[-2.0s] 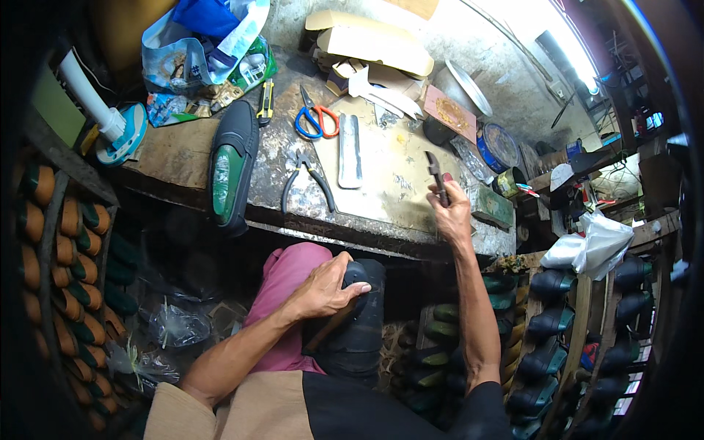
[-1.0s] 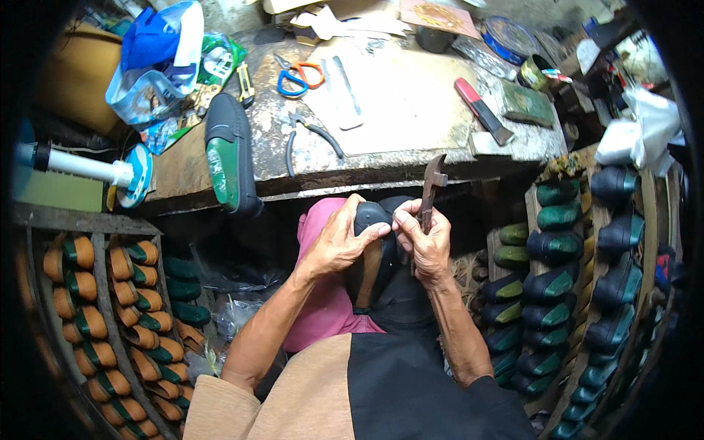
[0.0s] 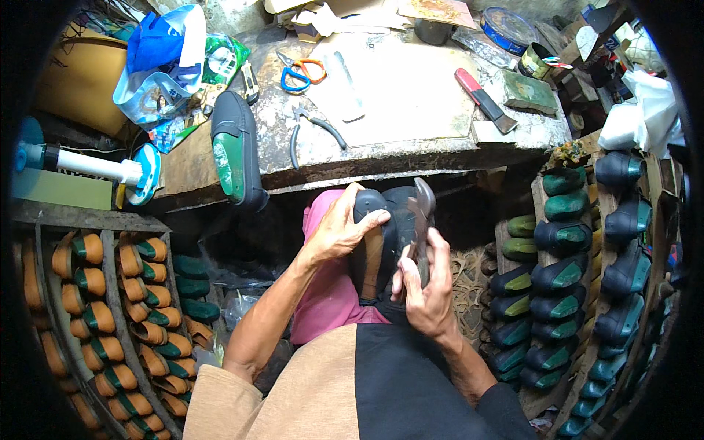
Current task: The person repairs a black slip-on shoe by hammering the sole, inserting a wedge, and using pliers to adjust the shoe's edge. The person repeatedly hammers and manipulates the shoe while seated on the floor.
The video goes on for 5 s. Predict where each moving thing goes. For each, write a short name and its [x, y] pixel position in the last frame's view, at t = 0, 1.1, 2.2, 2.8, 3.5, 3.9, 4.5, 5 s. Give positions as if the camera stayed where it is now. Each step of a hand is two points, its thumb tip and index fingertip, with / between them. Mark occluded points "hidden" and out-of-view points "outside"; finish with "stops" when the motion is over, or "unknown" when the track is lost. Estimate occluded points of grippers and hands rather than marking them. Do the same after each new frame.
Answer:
black slip-on shoe on a last: [371, 244] [364, 248] [390, 243] [403, 245] [402, 246] [404, 244] [399, 246] [408, 253]
metal lasting pliers with hammer head: [420, 225] [399, 229] [447, 290] [456, 258] [442, 276] [442, 276] [436, 277] [459, 232]
left hand: [388, 216]/[372, 203] [373, 236]/[362, 209] [402, 246]/[401, 194] [407, 262]/[405, 203] [417, 245]/[423, 222] [426, 241]/[428, 214] [418, 235]/[421, 221] [439, 247]/[427, 226]
right hand: [403, 262]/[419, 229] [396, 270]/[411, 218] [435, 308]/[430, 316] [453, 284]/[458, 291] [435, 294]/[450, 301] [435, 290]/[445, 295] [427, 298]/[440, 308] [456, 252]/[476, 279]

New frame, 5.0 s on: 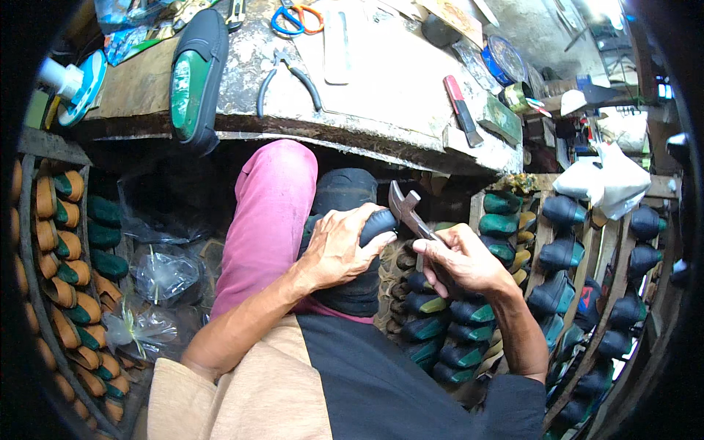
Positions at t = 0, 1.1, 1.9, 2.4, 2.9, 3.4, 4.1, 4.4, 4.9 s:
black slip-on shoe on a last: [357, 236] [330, 215] [340, 221] [345, 221] [344, 209] [343, 213] [339, 223] stops
metal lasting pliers with hammer head: [419, 227] [417, 82] [416, 98] [416, 96] [407, 152] [391, 163] [384, 208] [392, 202] [391, 202]
left hand: [392, 237]/[381, 213] [352, 183]/[356, 163] [372, 198]/[374, 173] [374, 199]/[376, 174] [375, 198]/[355, 154] [368, 197]/[359, 157] [372, 200]/[352, 153] [370, 199]/[350, 151] [369, 204]/[353, 156]
right hand: [414, 246]/[427, 275] [412, 100]/[419, 99] [414, 115]/[419, 115] [414, 111]/[420, 108] [386, 174]/[387, 181] [370, 187]/[373, 185] [389, 237]/[392, 215] [395, 239]/[396, 214] [379, 234]/[383, 218]

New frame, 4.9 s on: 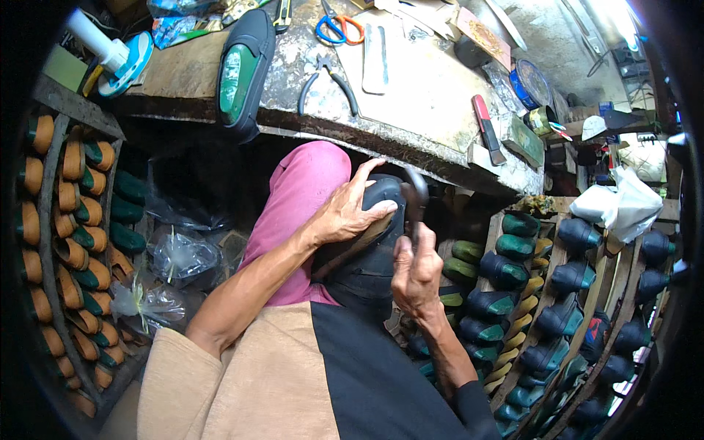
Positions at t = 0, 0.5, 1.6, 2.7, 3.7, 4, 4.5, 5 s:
black slip-on shoe on a last: [361, 225] [346, 259] [314, 221] [326, 214] [329, 219] [334, 218] [327, 223] [329, 228]
metal lasting pliers with hammer head: [415, 209] [391, 257] [396, 276] [334, 255] [326, 255] [325, 255] [405, 299] [349, 277]
left hand: [393, 209]/[382, 163] [352, 292]/[369, 224] [284, 210]/[283, 175] [298, 202]/[292, 176] [300, 224]/[293, 198] [303, 218]/[299, 190] [299, 218]/[289, 188] [308, 232]/[289, 205]
right hand: [400, 238]/[405, 224] [383, 271]/[387, 266] [381, 300]/[385, 303] [326, 273]/[309, 279] [313, 271]/[328, 280] [314, 266]/[322, 268] [404, 311]/[422, 301] [339, 291]/[361, 309]

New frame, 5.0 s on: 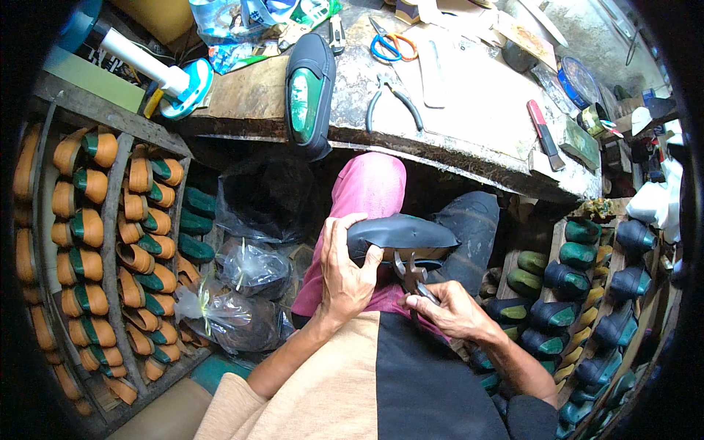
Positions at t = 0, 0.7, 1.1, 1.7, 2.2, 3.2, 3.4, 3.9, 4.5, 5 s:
black slip-on shoe on a last: [401, 239] [393, 239] [404, 229] [398, 237] [397, 248] [399, 228] stops
metal lasting pliers with hammer head: [418, 286] [405, 290] [405, 276] [411, 308] [418, 240] [478, 110] [456, 159] [417, 195] [415, 219] [447, 236]
left hand: [381, 243]/[363, 218] [377, 255]/[341, 222] [384, 244]/[363, 207] [386, 238]/[360, 226] [395, 266]/[368, 244] [388, 222]/[361, 210] [391, 223]/[361, 211] [389, 226]/[363, 211] [389, 222]/[360, 210] [384, 223]/[354, 206]
right hand: [409, 299]/[428, 318] [395, 304]/[410, 304] [398, 289]/[409, 288] [408, 323]/[420, 332] [415, 264]/[439, 279] [485, 124]/[490, 116] [443, 172]/[441, 175] [396, 217]/[399, 218] [405, 243]/[407, 229] [409, 266]/[423, 238]

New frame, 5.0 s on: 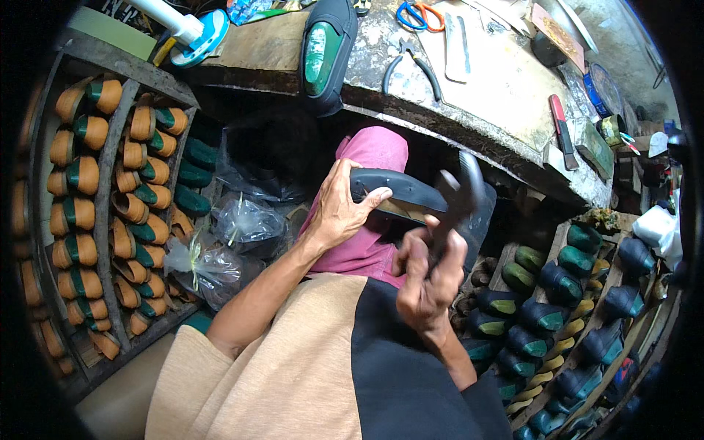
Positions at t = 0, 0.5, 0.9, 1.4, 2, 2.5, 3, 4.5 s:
black slip-on shoe on a last: [398, 196] [401, 199] [397, 206] [387, 229] [453, 187] [427, 221] [430, 221] [414, 231]
metal lasting pliers with hammer head: [453, 211] [403, 206] [409, 220] [450, 273] [443, 272] [468, 292] [473, 282] [466, 242]
left hand: [388, 191]/[360, 169] [385, 195]/[359, 174] [381, 214]/[362, 189] [375, 266]/[367, 235] [469, 201]/[461, 143] [453, 220]/[443, 177] [446, 226]/[435, 177] [438, 197]/[446, 177]
right hand: [410, 237]/[428, 209] [390, 234]/[399, 220] [404, 254]/[408, 238] [427, 306]/[451, 239] [439, 293]/[451, 277] [464, 309]/[462, 309] [461, 301]/[461, 314] [456, 258]/[465, 273]

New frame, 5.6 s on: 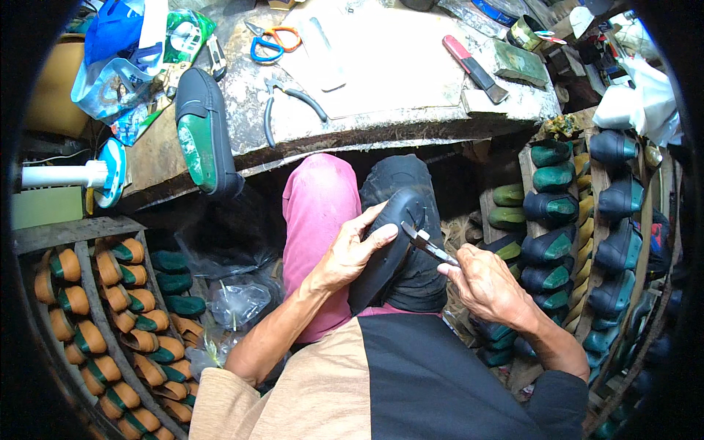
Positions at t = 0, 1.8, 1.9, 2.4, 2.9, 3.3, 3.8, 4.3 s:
black slip-on shoe on a last: [385, 247] [396, 234] [399, 233] [396, 230] [399, 229] [397, 234] [390, 240] [391, 236]
metal lasting pliers with hammer head: [431, 249] [412, 46] [408, 53] [429, 111] [425, 166] [426, 190] [414, 215] [431, 208]
left hand: [397, 230]/[398, 204] [413, 198]/[392, 198] [415, 197]/[394, 197] [414, 197]/[391, 197] [412, 201]/[390, 193] [413, 198]/[392, 196] [412, 201]/[390, 198] [408, 203]/[385, 199]
right hand: [443, 269]/[462, 271] [420, 63]/[423, 56] [422, 68]/[423, 60] [424, 138]/[425, 148] [412, 190]/[415, 193] [423, 211]/[429, 201] [422, 239]/[417, 195] [429, 242]/[436, 206]

